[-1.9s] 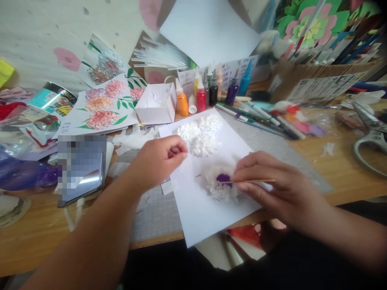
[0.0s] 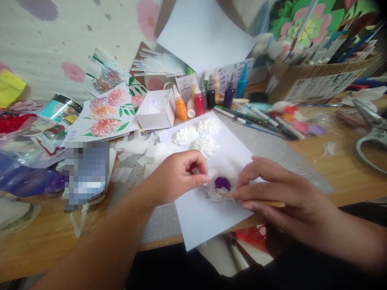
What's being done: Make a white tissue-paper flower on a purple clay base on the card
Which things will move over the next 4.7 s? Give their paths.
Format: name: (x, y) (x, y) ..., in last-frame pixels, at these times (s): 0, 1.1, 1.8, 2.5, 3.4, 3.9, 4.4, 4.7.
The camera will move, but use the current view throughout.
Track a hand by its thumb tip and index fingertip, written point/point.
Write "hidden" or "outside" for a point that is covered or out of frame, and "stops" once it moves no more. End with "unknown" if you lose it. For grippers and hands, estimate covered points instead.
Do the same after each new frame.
thin wooden stick tool: (256, 201) (253, 200) (245, 188) (254, 185) (258, 199) (258, 200) (245, 193) (245, 201)
small white tissue square: (210, 175) (218, 180) (222, 179) (219, 182) hidden hidden hidden hidden
small white tissue square: hidden hidden hidden hidden (164, 159) (203, 169) (215, 175) (214, 176)
left hand: (208, 176)/(203, 175) (218, 175)/(216, 168) (222, 178)/(221, 173) (213, 179)/(214, 179) (164, 158)/(164, 156) (202, 161)/(196, 165) (216, 170)/(213, 169) (216, 171)/(213, 173)
right hand: (247, 203)/(235, 201) (244, 202)/(233, 201) (238, 189)/(229, 190) (244, 187)/(235, 187) (248, 197)/(237, 199) (250, 200)/(236, 200) (240, 193)/(227, 191) (237, 203)/(225, 201)

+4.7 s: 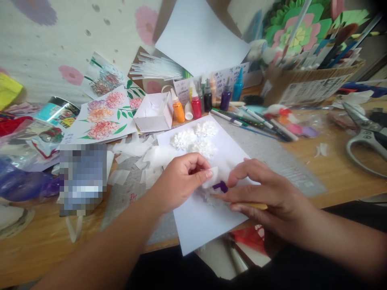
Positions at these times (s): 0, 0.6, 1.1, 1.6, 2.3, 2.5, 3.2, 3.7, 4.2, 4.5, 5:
thin wooden stick tool: (241, 201) (245, 181) (245, 178) (252, 178) (243, 179) (234, 183) (238, 174) (250, 165) (257, 158) (242, 164) (239, 171)
small white tissue square: (211, 177) (219, 178) (222, 178) (216, 180) (218, 178) (215, 184) (207, 186) hidden hidden hidden hidden
small white tissue square: hidden hidden hidden hidden hidden hidden hidden hidden (152, 157) (150, 154) (215, 168)
left hand: (213, 173)/(210, 175) (215, 175)/(214, 179) (217, 177)/(220, 181) (212, 173)/(209, 170) (210, 180)/(210, 180) (210, 180)/(211, 180) (198, 185)/(203, 187) (152, 189)/(154, 175) (154, 166)/(148, 158) (145, 155)/(147, 158) (209, 165)/(206, 167)
right hand: (233, 204)/(222, 202) (240, 185)/(234, 182) (239, 183)/(235, 181) (245, 183)/(240, 181) (235, 183)/(231, 184) (230, 184)/(223, 186) (239, 174)/(234, 177) (252, 166)/(243, 168) (258, 162)/(252, 163) (243, 167)/(239, 169) (235, 174)/(228, 176)

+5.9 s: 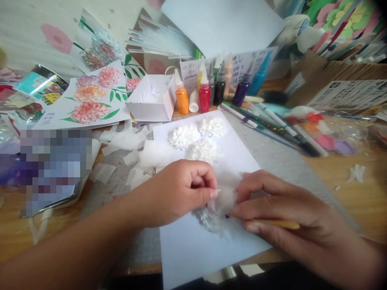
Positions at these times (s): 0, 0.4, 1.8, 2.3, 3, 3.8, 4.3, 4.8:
thin wooden stick tool: (265, 221) (256, 198) (261, 192) (249, 202) (262, 202) (260, 213) (269, 206) (267, 201)
small white tissue square: (223, 199) (223, 187) (217, 199) (213, 202) (211, 217) hidden hidden hidden
left hand: (217, 194)/(211, 198) (208, 198)/(210, 201) (208, 202)/(208, 203) (208, 206)/(207, 201) (206, 219)/(212, 220) (142, 147)/(144, 141) (150, 165)/(153, 148) (145, 161)/(151, 153)
right hand: (246, 221)/(235, 220) (250, 203)/(244, 203) (252, 195)/(249, 206) (245, 205)/(239, 209) (253, 207)/(250, 216) (253, 216)/(245, 221) (265, 205)/(260, 214) (263, 203)/(254, 209)

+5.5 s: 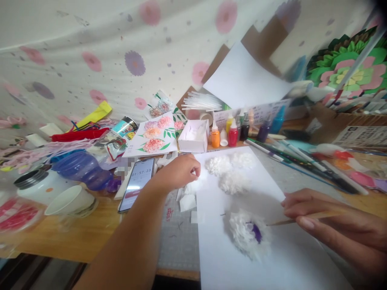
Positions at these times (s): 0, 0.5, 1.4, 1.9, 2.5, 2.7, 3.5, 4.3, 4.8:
thin wooden stick tool: (302, 218) (298, 215) (287, 236) (291, 218) (266, 216) (268, 207) (279, 206) (288, 202) hidden
small white tissue square: (197, 177) (204, 169) (258, 222) (254, 216) (248, 220) (247, 216) (247, 222) hidden hidden
left hand: (193, 175)/(196, 178) (205, 165)/(202, 168) (247, 217)/(252, 217) (242, 215)/(247, 217) (241, 212)/(243, 215) (241, 210)/(240, 213) (246, 219)/(241, 211) (193, 166)/(192, 165) (192, 182)/(193, 175)
right hand: (299, 221)/(290, 221) (295, 218)/(289, 219) (275, 237)/(265, 235) (285, 221)/(278, 221) (259, 217)/(259, 225) (262, 206)/(265, 217) (271, 205)/(276, 215) (282, 200)/(283, 212) unknown

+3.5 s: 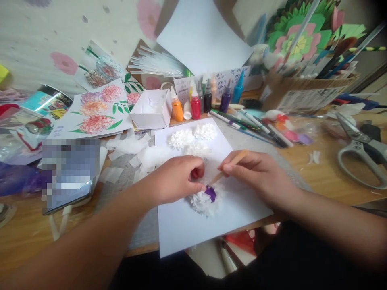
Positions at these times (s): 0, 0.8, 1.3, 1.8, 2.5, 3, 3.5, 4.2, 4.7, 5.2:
thin wooden stick tool: (227, 168) (234, 163) hidden hidden (226, 176) (235, 170) (225, 172) (224, 173) (222, 169) (257, 160)
small white tissue square: hidden hidden (156, 153) (167, 143) (212, 184) (208, 190) (206, 188) (205, 190) hidden hidden
left hand: (203, 187)/(199, 180) (147, 144)/(148, 143) (150, 162)/(152, 155) (164, 143)/(164, 146) (206, 183)/(208, 189) (205, 185)/(204, 190) (204, 183)/(202, 190) (200, 184)/(200, 189) (194, 170)/(194, 171) (147, 162)/(144, 156)
right hand: (221, 169)/(224, 177) (229, 162)/(231, 174) unknown

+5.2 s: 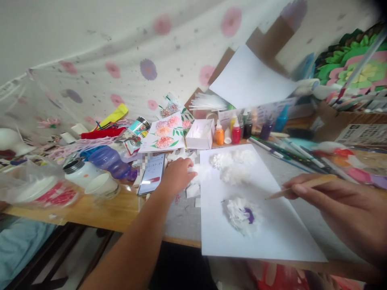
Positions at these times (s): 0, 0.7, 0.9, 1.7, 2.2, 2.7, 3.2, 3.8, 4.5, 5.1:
thin wooden stick tool: (299, 187) (316, 200) (314, 203) (304, 201) (278, 201) (275, 208) (275, 198) (263, 198) (263, 196) (272, 194)
small white tissue square: hidden (190, 160) (191, 161) (207, 167) (219, 183) (247, 194) (244, 204) (242, 206) (240, 212) hidden
left hand: (195, 171)/(192, 166) (186, 167)/(189, 161) (188, 166)/(188, 162) (205, 168)/(195, 170) (220, 185)/(214, 182) (247, 197)/(244, 194) (244, 206)/(246, 203) (245, 215)/(248, 206) (241, 216)/(242, 213) (192, 172)/(191, 170)
right hand: (291, 185)/(288, 191) (306, 199)/(298, 208) (306, 203)/(297, 213) (296, 201)/(290, 212) (272, 200)/(275, 210) (263, 211)/(258, 213) (272, 198)/(270, 203) (257, 199)/(255, 204) (261, 196)/(262, 205) (265, 192)/(268, 205)

